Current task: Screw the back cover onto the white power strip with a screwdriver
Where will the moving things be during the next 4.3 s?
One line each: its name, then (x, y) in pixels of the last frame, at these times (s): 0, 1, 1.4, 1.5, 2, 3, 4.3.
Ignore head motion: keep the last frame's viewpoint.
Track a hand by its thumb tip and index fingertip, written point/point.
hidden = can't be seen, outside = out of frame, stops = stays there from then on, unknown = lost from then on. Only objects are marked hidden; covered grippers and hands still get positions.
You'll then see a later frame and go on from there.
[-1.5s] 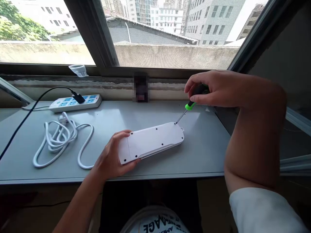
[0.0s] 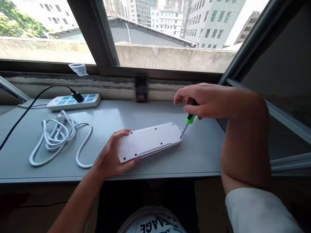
right hand: (186, 113)/(179, 108) (188, 115)/(179, 102) (190, 116)/(181, 105) (184, 115)/(181, 106) (188, 111)/(178, 97) (183, 113)/(174, 95) (184, 109)/(178, 104)

